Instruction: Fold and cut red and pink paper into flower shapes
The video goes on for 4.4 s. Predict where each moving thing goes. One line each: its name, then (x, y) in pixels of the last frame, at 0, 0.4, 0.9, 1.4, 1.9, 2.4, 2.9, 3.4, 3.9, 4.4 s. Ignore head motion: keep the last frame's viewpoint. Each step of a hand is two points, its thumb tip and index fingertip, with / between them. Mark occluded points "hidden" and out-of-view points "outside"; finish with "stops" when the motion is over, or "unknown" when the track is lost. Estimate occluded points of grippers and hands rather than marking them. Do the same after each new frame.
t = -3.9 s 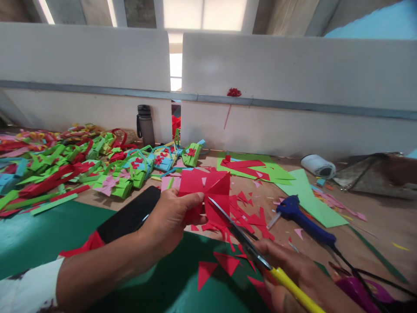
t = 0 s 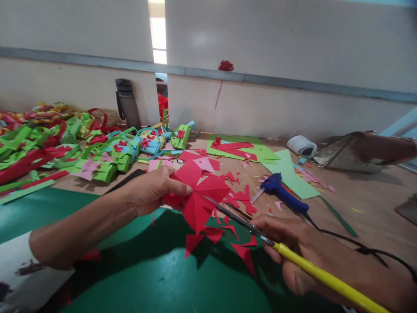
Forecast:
right hand: (269, 283)/(262, 253) (257, 267)/(250, 248) (259, 266)/(254, 247) unknown

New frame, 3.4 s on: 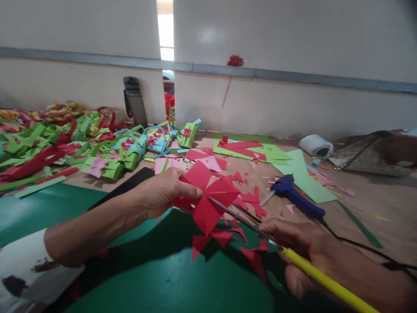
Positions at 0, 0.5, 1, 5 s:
right hand: (286, 285)/(274, 264) (284, 279)/(266, 256) (275, 265)/(270, 257) (270, 265)/(260, 249)

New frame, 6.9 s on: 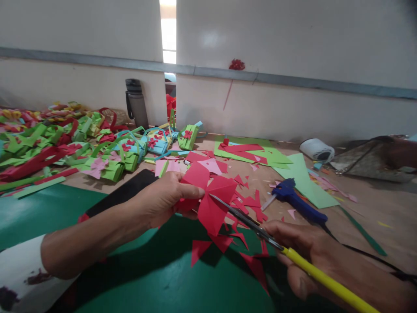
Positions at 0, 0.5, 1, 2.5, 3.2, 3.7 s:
red paper square with slits: (208, 195) (208, 195) (205, 182) (233, 235) (220, 260) (218, 254)
scissors with yellow and red handles: (282, 249) (282, 249) (266, 242) (264, 299) stops
left hand: (208, 194)/(201, 195) (207, 193)/(204, 192) (209, 182)/(204, 179) (236, 244)/(230, 221) (229, 263)/(221, 240) (224, 255)/(223, 231)

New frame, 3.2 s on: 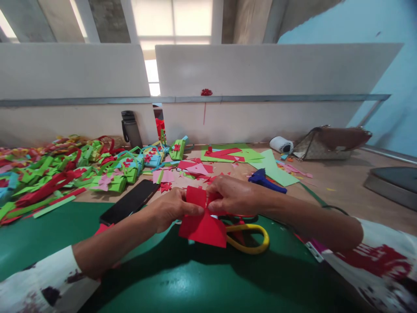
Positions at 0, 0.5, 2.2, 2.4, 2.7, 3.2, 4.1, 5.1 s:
red paper square with slits: (205, 217) (203, 215) (184, 184) (188, 190) (190, 197) (191, 199) stops
scissors with yellow and red handles: (232, 231) (232, 231) hidden (259, 207) (242, 205) stops
left hand: (209, 214)/(205, 208) (206, 212)/(207, 203) (186, 181)/(184, 175) (189, 186)/(186, 180) (194, 192)/(195, 189) (195, 195)/(192, 192) (194, 198)/(194, 197) (193, 199)/(192, 198)

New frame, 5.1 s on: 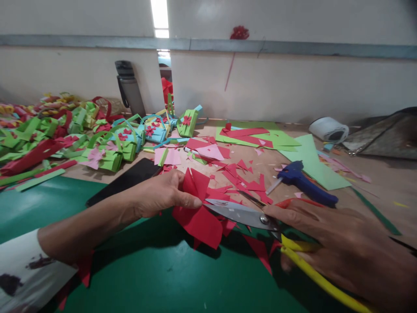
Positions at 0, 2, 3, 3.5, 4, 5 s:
red paper square with slits: (201, 209) (197, 168) (198, 174) stops
scissors with yellow and red handles: (278, 228) (306, 252) (290, 241) (294, 245) (289, 242) (286, 241)
left hand: (205, 206)/(204, 204) (198, 164)/(203, 150) (201, 171)/(204, 159) (203, 172)/(202, 159) (202, 172)/(202, 159) (207, 173)/(205, 163)
right hand: (288, 232)/(259, 203) (287, 234)/(264, 238) (268, 222)/(258, 233) (293, 238)/(261, 240) (265, 236)/(256, 241) (275, 271)/(257, 235)

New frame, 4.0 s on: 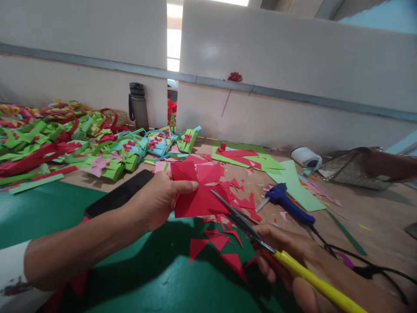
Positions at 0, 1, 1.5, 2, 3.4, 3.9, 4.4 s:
red paper square with slits: (199, 188) (200, 190) (202, 192) (203, 194) (205, 197) (206, 195) (217, 216)
scissors with yellow and red handles: (273, 252) (271, 252) (271, 253) (269, 252) (272, 259) (282, 220) (261, 214)
left hand: (203, 186)/(204, 175) (208, 187)/(206, 179) (207, 190)/(205, 183) (209, 192)/(205, 185) (211, 192)/(209, 186) (211, 190)/(208, 183) (220, 209)/(223, 205)
right hand: (254, 247)/(246, 253) (261, 278)/(247, 248) (258, 272)/(247, 244) (256, 267)/(246, 254) (278, 287)/(254, 244) (262, 227)/(257, 218) (240, 225)/(254, 216)

